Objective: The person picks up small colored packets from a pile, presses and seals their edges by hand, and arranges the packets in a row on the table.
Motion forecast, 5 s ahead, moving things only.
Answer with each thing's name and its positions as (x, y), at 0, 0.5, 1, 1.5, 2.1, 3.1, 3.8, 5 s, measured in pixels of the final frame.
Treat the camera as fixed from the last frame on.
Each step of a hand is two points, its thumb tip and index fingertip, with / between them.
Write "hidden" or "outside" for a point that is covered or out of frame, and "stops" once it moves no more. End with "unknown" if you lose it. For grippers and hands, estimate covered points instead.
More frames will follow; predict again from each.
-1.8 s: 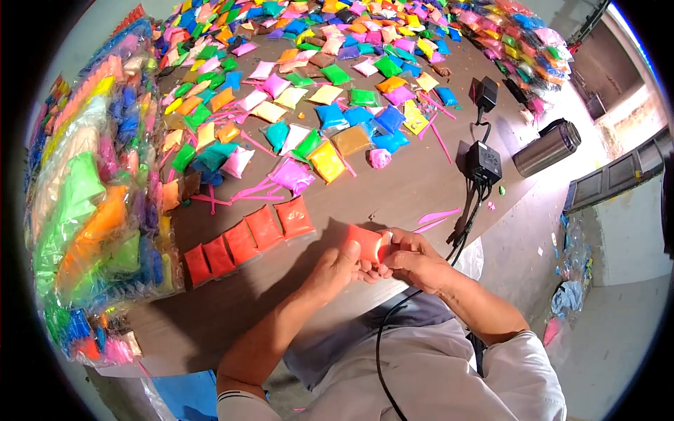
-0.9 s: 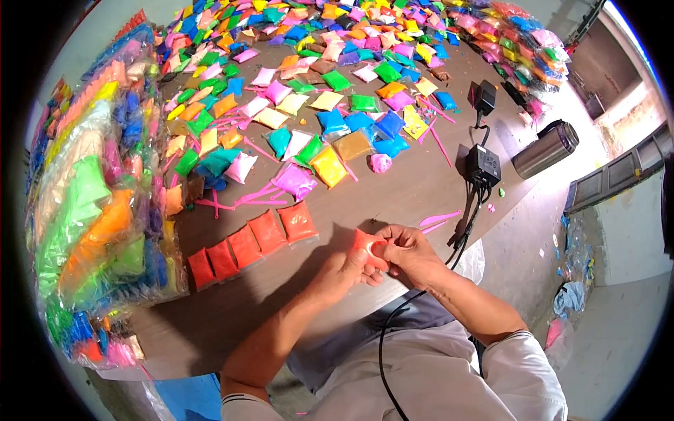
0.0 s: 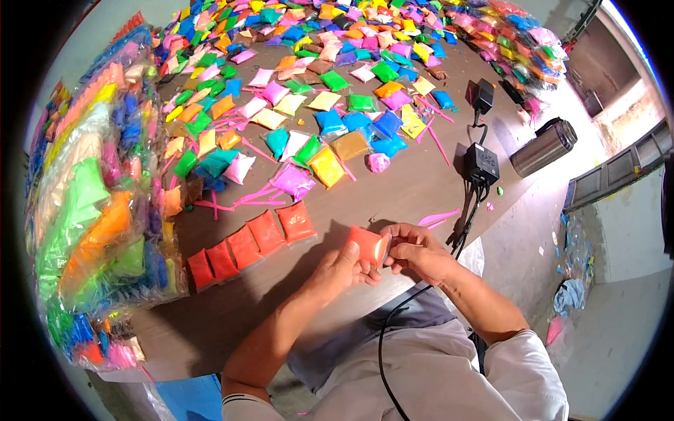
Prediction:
small red packet: (368, 245) (369, 246) (370, 247) (374, 252) (372, 260) (377, 261) (378, 256) (373, 262)
left hand: (352, 240)/(375, 255) (353, 242)/(374, 254) (354, 243)/(373, 257) (366, 252)/(377, 267) (373, 259)/(379, 262) (378, 275)/(384, 271) (373, 266)/(384, 267) (359, 254)/(380, 276)
right hand: (392, 248)/(378, 237) (377, 265)/(375, 256) (386, 268)/(377, 263) (385, 265)/(386, 258) (388, 264)/(377, 260) (390, 252)/(385, 251) (401, 248)/(388, 240) (382, 268)/(378, 262)

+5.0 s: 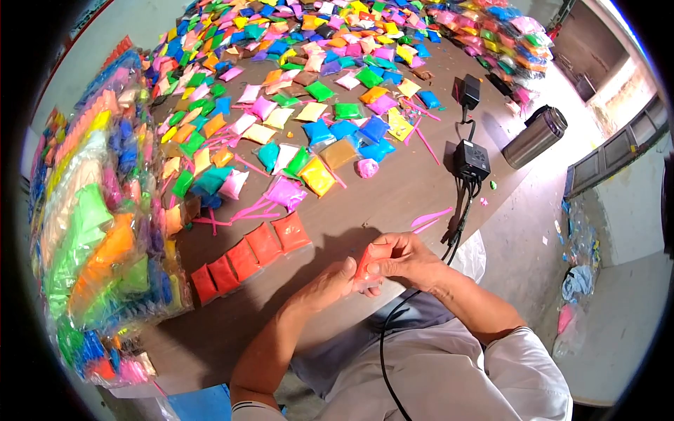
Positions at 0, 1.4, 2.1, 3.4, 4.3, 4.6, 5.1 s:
left hand: (351, 259)/(376, 279) (369, 270)/(380, 276) (366, 265)/(381, 272) (370, 270)/(376, 283) stops
right hand: (373, 270)/(369, 266) (372, 258)/(367, 252) (390, 237)/(373, 245) (374, 265)/(368, 266) (367, 259)/(369, 267) (387, 249)/(374, 253) (378, 249)/(372, 252)

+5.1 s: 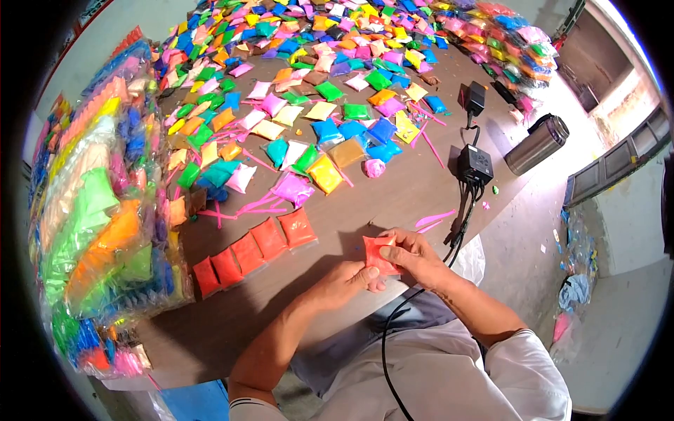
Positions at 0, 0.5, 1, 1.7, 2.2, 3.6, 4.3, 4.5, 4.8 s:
small red packet: (381, 255) (382, 257) (387, 256) (388, 262) (385, 260) (388, 253) (323, 217) stops
left hand: (376, 268)/(383, 279) (378, 271)/(380, 280) (377, 273)/(382, 278) (380, 276)/(380, 286) (381, 278)/(382, 283) (380, 274)/(380, 283) (378, 285)/(381, 285) stops
right hand: (385, 246)/(378, 249) (382, 251)/(383, 259) (379, 268)/(380, 269) (384, 255)/(381, 258) (378, 257)/(374, 257) (388, 252)/(381, 250) (320, 220)/(324, 204) stops

